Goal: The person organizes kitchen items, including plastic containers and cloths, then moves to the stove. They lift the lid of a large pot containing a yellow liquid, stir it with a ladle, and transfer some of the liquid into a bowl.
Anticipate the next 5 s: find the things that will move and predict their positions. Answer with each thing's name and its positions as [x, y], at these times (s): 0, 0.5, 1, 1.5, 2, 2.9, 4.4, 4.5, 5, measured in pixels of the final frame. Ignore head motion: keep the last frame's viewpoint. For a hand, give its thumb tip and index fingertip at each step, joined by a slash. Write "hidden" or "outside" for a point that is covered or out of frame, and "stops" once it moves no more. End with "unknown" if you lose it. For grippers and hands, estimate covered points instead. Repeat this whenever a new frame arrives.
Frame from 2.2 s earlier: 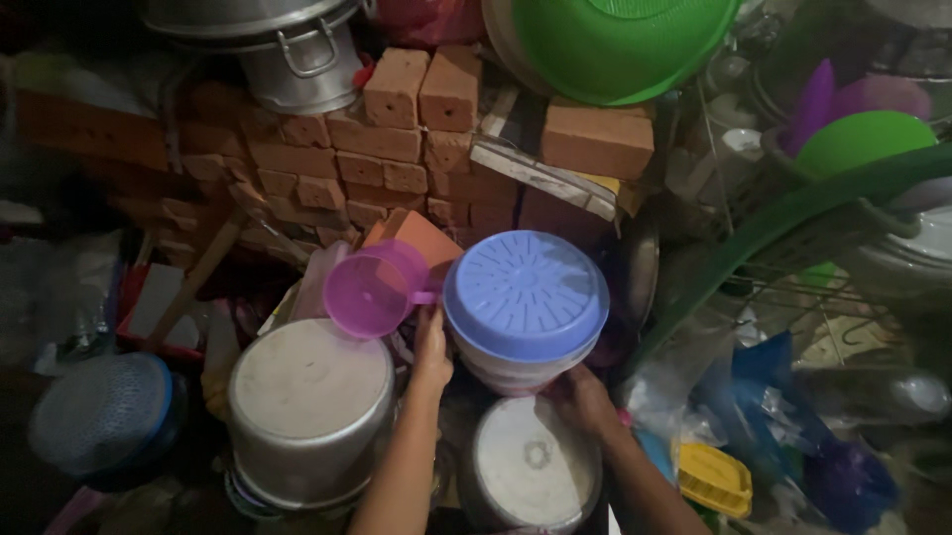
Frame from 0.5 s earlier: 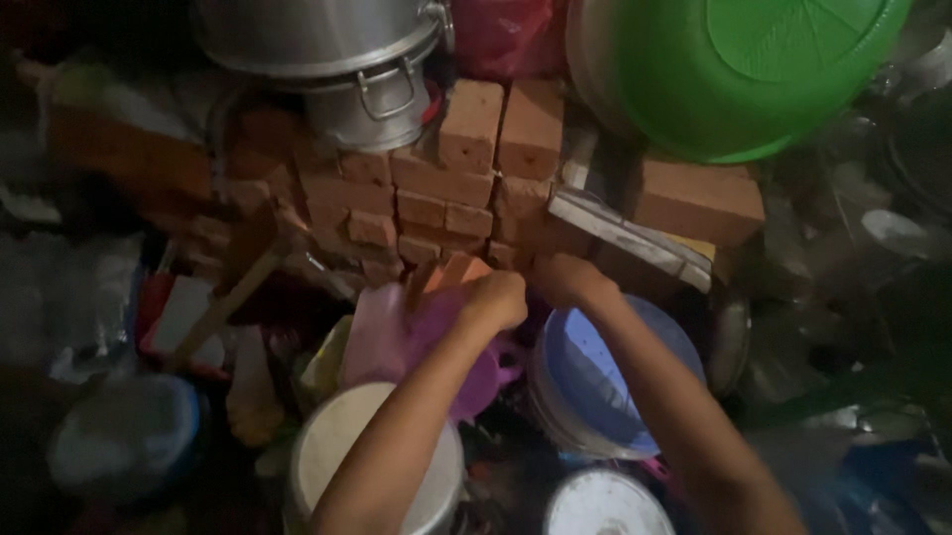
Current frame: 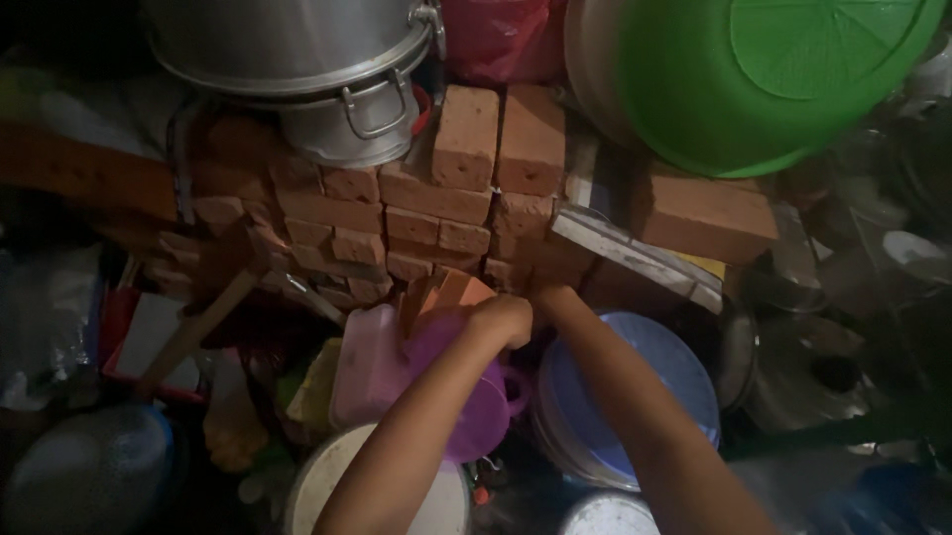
purple cloth: hidden hidden [555, 294] [618, 396] outside outside outside outside outside
left hand: [507, 332]/[511, 330] [508, 338]/[509, 331] [529, 321]/[526, 307] [549, 401]/[538, 393] outside outside unknown
right hand: [521, 310]/[519, 295] [522, 318]/[531, 314] [583, 274]/[584, 269] [713, 358]/[716, 340] outside outside outside outside outside

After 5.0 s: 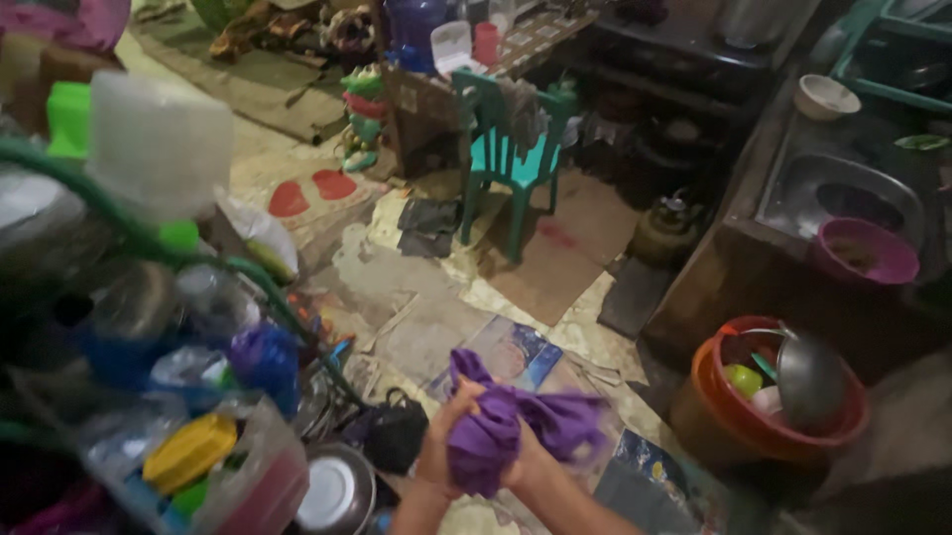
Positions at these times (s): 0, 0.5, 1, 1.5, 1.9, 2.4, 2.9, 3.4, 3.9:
purple cloth: [503, 424] [517, 281] [526, 226] [553, 158] [571, 96] [568, 92] [535, 56] [538, 8] outside
left hand: [458, 395]/[482, 388] [534, 288]/[520, 275] [514, 201]/[528, 216] [543, 147]/[550, 145] [582, 95]/[572, 95] [576, 77]/[572, 82] [542, 69]/[541, 55] [478, 65]/[479, 63] outside
right hand: [489, 378]/[467, 386] [519, 302]/[511, 296] [507, 260]/[517, 225] [548, 182]/[546, 142] [577, 118]/[578, 86] [565, 92]/[573, 62] [557, 48]/[550, 44] outside outside

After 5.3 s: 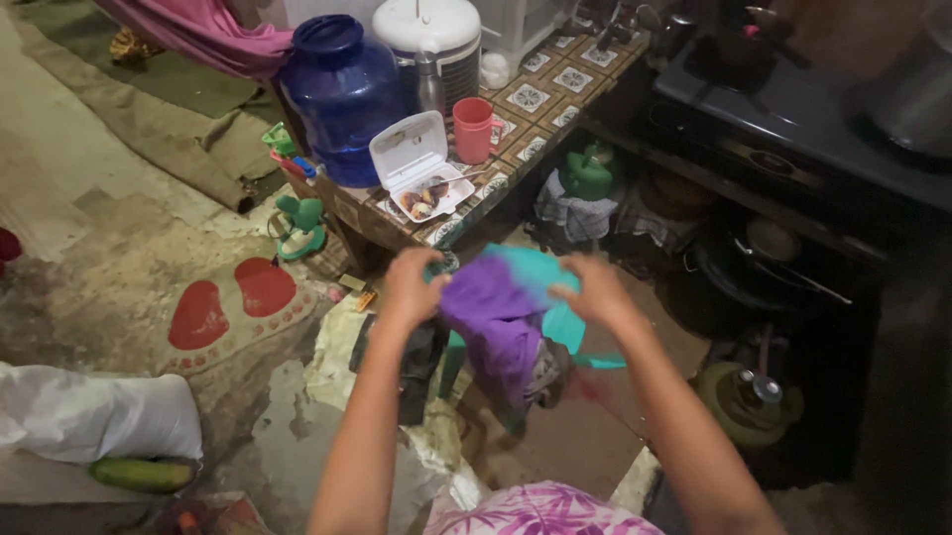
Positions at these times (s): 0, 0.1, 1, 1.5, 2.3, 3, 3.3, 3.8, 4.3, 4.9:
purple cloth: [495, 320] [500, 344] [494, 333] stops
grey spotted cloth: [547, 372] [547, 372] [728, 296] [670, 358] [602, 358] [573, 339] [557, 353] [466, 512] outside outside
left hand: [446, 279]/[437, 257] [462, 296]/[462, 277] [473, 300]/[475, 294] [614, 344]/[652, 340] [570, 319]/[609, 303] [556, 324]/[554, 303] [513, 367]/[495, 334] outside/[403, 521] outside outside
right hand: [549, 290]/[561, 259] [556, 346]/[560, 315] [807, 296]/[815, 273] [722, 327]/[724, 282] [647, 355]/[621, 331] [577, 317]/[569, 295] [583, 291]/[560, 287] [509, 447]/[482, 412] outside outside

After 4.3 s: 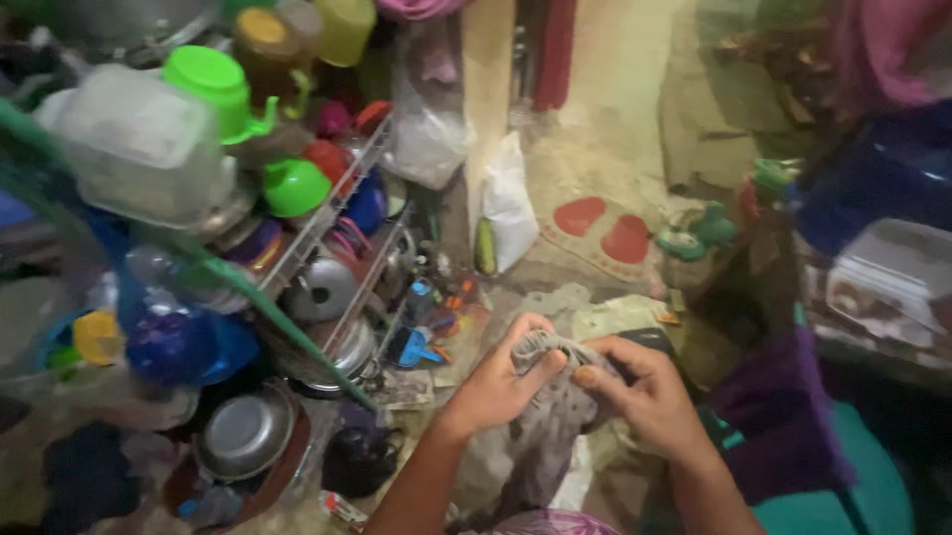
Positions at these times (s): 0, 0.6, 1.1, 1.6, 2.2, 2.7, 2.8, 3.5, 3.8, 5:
grey spotted cloth: [547, 409] [390, 367] [358, 294] [339, 231] [399, 229] [359, 217] [358, 224] [333, 219] [351, 197] [385, 146]
left hand: [563, 373]/[558, 348] [306, 346]/[307, 334] [277, 288]/[272, 283] [350, 319]/[288, 228] [399, 227]/[381, 217] [337, 227]/[330, 221] [327, 228]/[319, 221] [372, 205]/[363, 190] [405, 219]/[376, 196] [310, 141]/[310, 117]
right hand: [588, 378]/[579, 357] [488, 323]/[479, 286] [429, 232]/[430, 214] [358, 197]/[352, 148] [438, 199]/[413, 160] [360, 187]/[360, 199] [365, 192]/[364, 203] [402, 190]/[383, 179] [379, 164]/[374, 148] [436, 74]/[449, 60]

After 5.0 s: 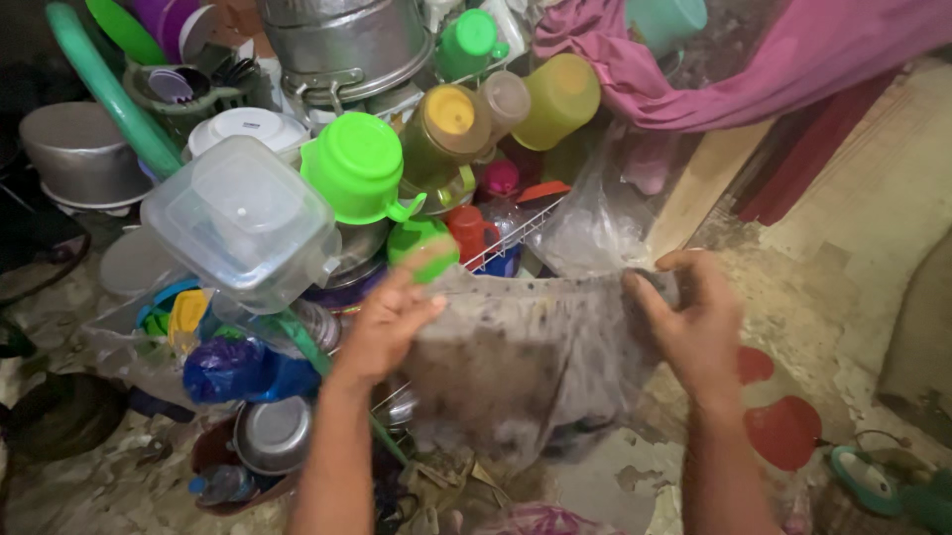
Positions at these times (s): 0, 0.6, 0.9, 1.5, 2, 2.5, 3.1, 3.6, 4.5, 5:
grey spotted cloth: [524, 357] [543, 335] [534, 341] [567, 377] [514, 375] [498, 360] [465, 286] [539, 356] [547, 297] [528, 328]
left hand: [441, 309]/[455, 282] [508, 313]/[536, 283] [459, 299]/[482, 249] [532, 431]/[564, 411] [475, 328]/[511, 321] [438, 324]/[471, 318] [451, 328]/[459, 306] [494, 343]/[502, 322] [509, 390]/[495, 357] [489, 331]/[495, 320]
right hand: [634, 291]/[660, 283] [564, 338]/[581, 258] [595, 323]/[599, 302] [584, 287]/[585, 279] [580, 332]/[565, 305] [543, 316]/[542, 289] [577, 347]/[563, 360] [619, 282]/[603, 258] [648, 196]/[625, 199] [577, 286]/[562, 301]

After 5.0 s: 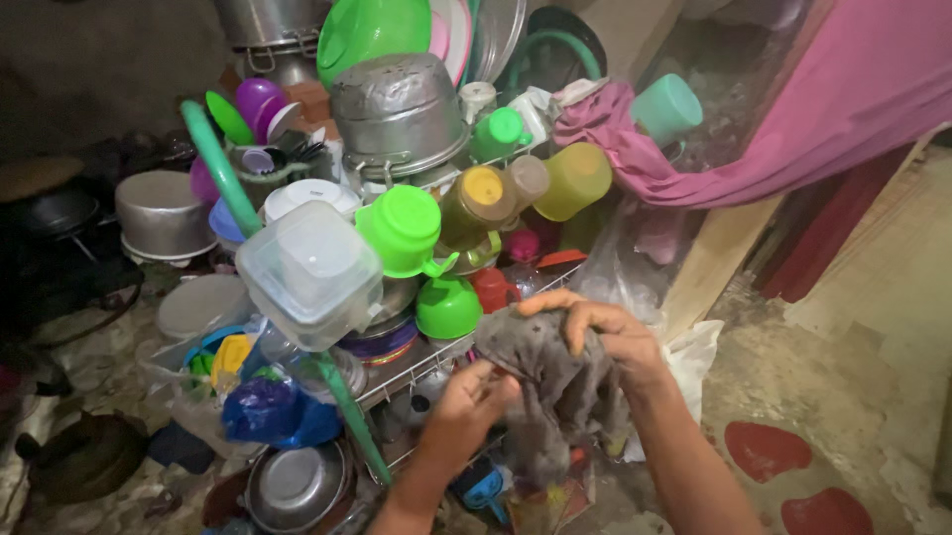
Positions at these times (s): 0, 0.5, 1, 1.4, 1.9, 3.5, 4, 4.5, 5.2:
grey spotted cloth: [550, 379] [525, 380] [504, 424] [470, 411] [430, 429] hidden hidden hidden hidden
left hand: [514, 382]/[520, 373] [494, 355]/[511, 351] [481, 375]/[474, 335] [452, 404]/[435, 362] [389, 395]/[387, 397] unknown
right hand: [593, 339]/[580, 353] [575, 370]/[566, 373] [572, 385]/[561, 389] [505, 403]/[491, 363] [446, 362]/[447, 348] [688, 488]/[729, 442] outside outside unknown

